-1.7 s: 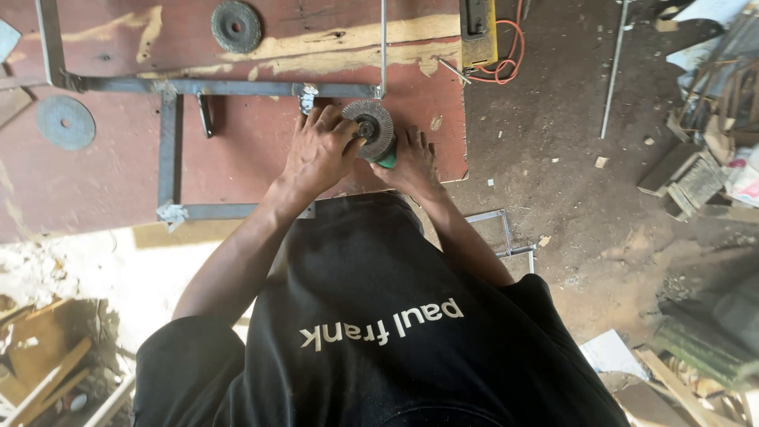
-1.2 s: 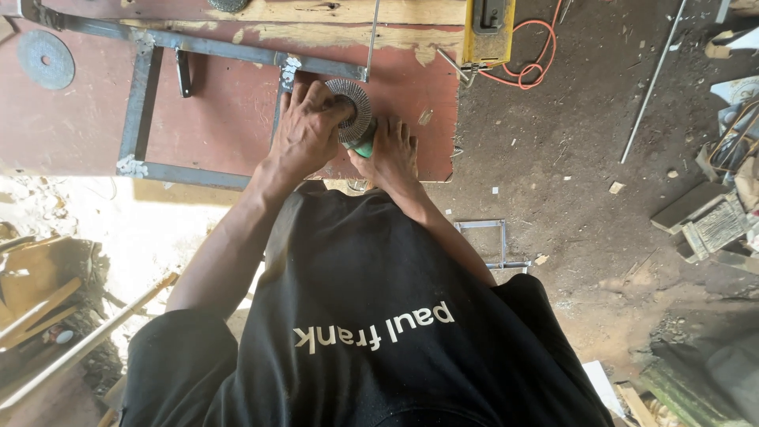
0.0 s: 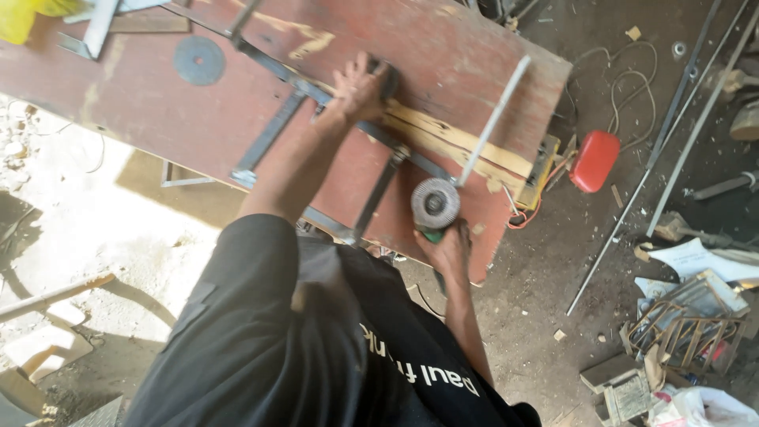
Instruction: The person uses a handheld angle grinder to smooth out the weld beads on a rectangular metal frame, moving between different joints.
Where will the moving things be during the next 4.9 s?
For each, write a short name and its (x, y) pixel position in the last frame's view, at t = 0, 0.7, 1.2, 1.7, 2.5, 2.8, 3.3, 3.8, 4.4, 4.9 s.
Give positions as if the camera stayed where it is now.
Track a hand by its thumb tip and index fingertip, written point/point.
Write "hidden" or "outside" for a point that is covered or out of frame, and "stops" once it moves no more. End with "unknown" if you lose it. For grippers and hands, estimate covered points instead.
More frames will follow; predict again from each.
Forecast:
green angle grinder with flap disc: (434, 221) (435, 235) (428, 236) (468, 268) (459, 296) (447, 287) (446, 285) (445, 286) (450, 285) (436, 243)
thick dark worn abrasive disc: (379, 78) (137, 2) (158, 24) stops
left hand: (383, 117)/(387, 68) (172, 18)/outside (391, 220)/(395, 196) (431, 320)/(444, 266) (493, 309)/(511, 251) (474, 269)/(482, 265) (474, 282)/(504, 247) (478, 269)/(489, 251) (479, 266)/(510, 264) (443, 295)/(430, 252)
right hand: (416, 233)/(446, 226) (417, 241)/(448, 226) (409, 237)/(443, 238) (456, 267)/(482, 263) (479, 275)/(481, 250) (474, 268)/(469, 242) (474, 260)/(457, 239) (469, 266)/(447, 242) (478, 262)/(461, 243) (485, 242)/(475, 219)

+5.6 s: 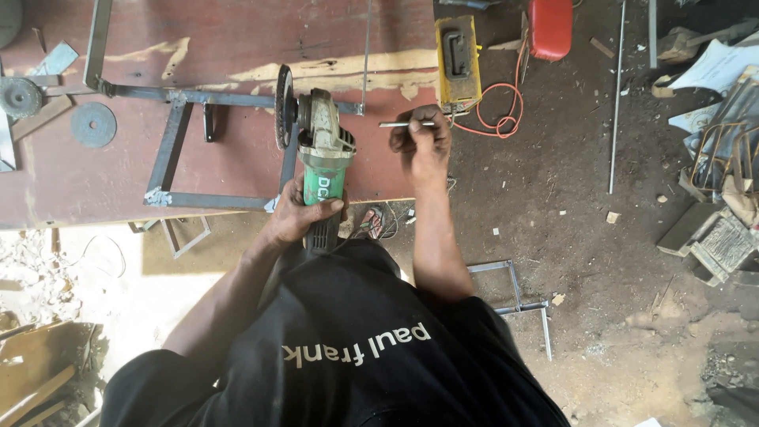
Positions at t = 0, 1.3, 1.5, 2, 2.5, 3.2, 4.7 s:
green angle grinder with flap disc: (323, 166) (362, 179) (362, 178) (360, 193) (375, 210) (314, 250) (326, 238)
short thin metal rod: (407, 123) hidden hidden hidden (403, 176) (352, 202) (387, 145)
left hand: (346, 213)/(335, 192) (377, 220)/(361, 192) (376, 220)/(362, 192) (376, 236)/(362, 201) (391, 251)/(393, 207) (301, 233)/(295, 174) (352, 285)/(345, 268)
right hand: (412, 120)/(413, 123) (395, 135)/(373, 140) (397, 138)/(383, 126) (387, 152)/(392, 137) (384, 174)/(399, 168) (327, 198)/(345, 190) (376, 152)/(392, 137)

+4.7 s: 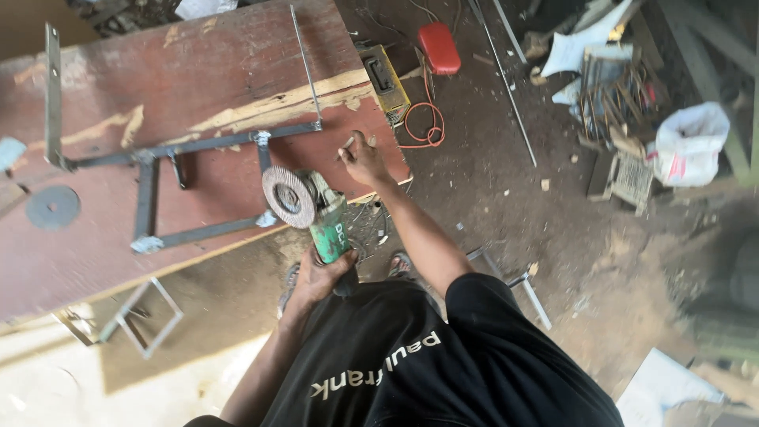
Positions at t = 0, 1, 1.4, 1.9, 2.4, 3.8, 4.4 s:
green angle grinder with flap disc: (323, 223) (534, 172) (528, 176) (514, 209) (519, 185) (409, 222) (270, 171)
welded rectangular metal frame: (204, 145) (204, 145) (204, 145) (206, 142) (275, 288) (305, 297) (279, 275)
short thin metal rod: (347, 145) (316, 118) stops
left hand: (359, 257)/(347, 247) (501, 213)/(503, 212) (469, 204)/(463, 201) (263, 158)/(273, 163) (307, 283)/(318, 294) (315, 316)/(320, 333) (291, 304)/(290, 310)
right hand: (340, 151)/(350, 135) (535, 166)/(522, 167) (533, 167)/(523, 169) (517, 195)/(519, 190) (516, 174)/(515, 172) (391, 237)/(406, 218) (275, 189)/(268, 164)

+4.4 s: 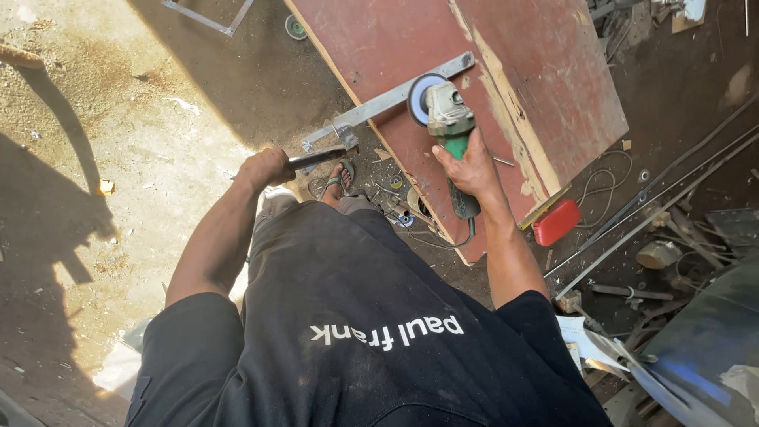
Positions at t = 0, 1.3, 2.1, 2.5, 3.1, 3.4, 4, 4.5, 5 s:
green angle grinder with flap disc: (452, 140) (376, 197) (375, 187) (373, 181) (364, 181) (360, 189) (346, 203) (338, 195) (359, 209)
welded rectangular metal frame: (320, 152) (341, 161) (336, 171) (333, 169) (332, 167) (329, 167) (321, 161) (331, 146) (335, 147)
left hand: (295, 175)/(286, 174) (337, 171)/(322, 182) (329, 179)/(313, 192) (324, 179)/(316, 189) (319, 180)/(316, 187) (321, 179)/(316, 186) (323, 169)/(299, 177) (339, 168)/(326, 178) (314, 170)/(288, 176)
right hand: (435, 149)/(457, 134) (366, 204)/(389, 202) (365, 196)/(391, 191) (361, 188)/(387, 184) (349, 187)/(376, 188) (345, 197)/(374, 197) (333, 209)/(353, 212) (323, 194)/(343, 200) (343, 210)/(373, 218)

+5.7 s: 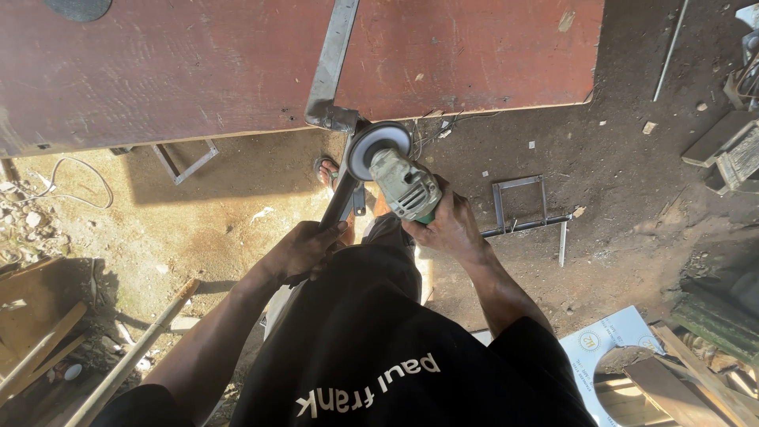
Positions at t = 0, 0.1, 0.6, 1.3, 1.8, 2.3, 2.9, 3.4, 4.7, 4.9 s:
green angle grinder with flap disc: (409, 192) (412, 192) (403, 194) (405, 182) (458, 196) (447, 182) (450, 179) (447, 196) (402, 161) (386, 142)
welded rectangular metal frame: (346, 172) (344, 170) (336, 172) (334, 170) (341, 166) (340, 167) (339, 169) (341, 169) (352, 162) (357, 157)
left hand: (345, 220)/(338, 250) (343, 223)/(337, 252) (336, 227)/(323, 259) (330, 225)/(318, 254) (340, 202)/(333, 220) (339, 196)/(334, 214) (340, 199)/(335, 214) (340, 197)/(336, 216) (348, 194)/(336, 198) (347, 188)/(340, 193)
right hand: (396, 215)/(427, 185) (401, 216)/(431, 185) (395, 215)/(426, 184) (395, 194)/(428, 166) (472, 187)/(435, 194) (450, 176)/(427, 193) (453, 168)/(430, 190) (449, 192)/(426, 203) (406, 191)/(425, 151) (398, 172)/(412, 130)

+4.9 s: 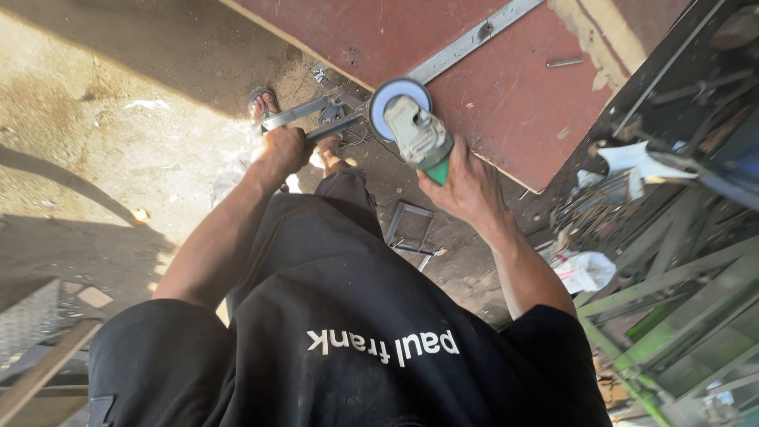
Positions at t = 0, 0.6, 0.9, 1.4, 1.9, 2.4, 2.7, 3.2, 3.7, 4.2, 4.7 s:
green angle grinder with flap disc: (423, 145) (425, 114) (429, 116) (430, 122) (429, 127) (435, 123) (433, 128) (435, 115) (427, 108) stops
welded rectangular metal frame: (338, 123) (350, 107) (351, 107) (351, 107) (352, 111) stops
right hand: (420, 178)/(451, 149) (432, 146)/(453, 107) (435, 150)/(457, 112) (439, 151)/(454, 115) (442, 157)/(457, 120) (447, 151)/(461, 113) (452, 152)/(462, 121) (443, 145)/(464, 103) (435, 141)/(452, 94) (434, 146)/(452, 102) (437, 146)/(455, 104)

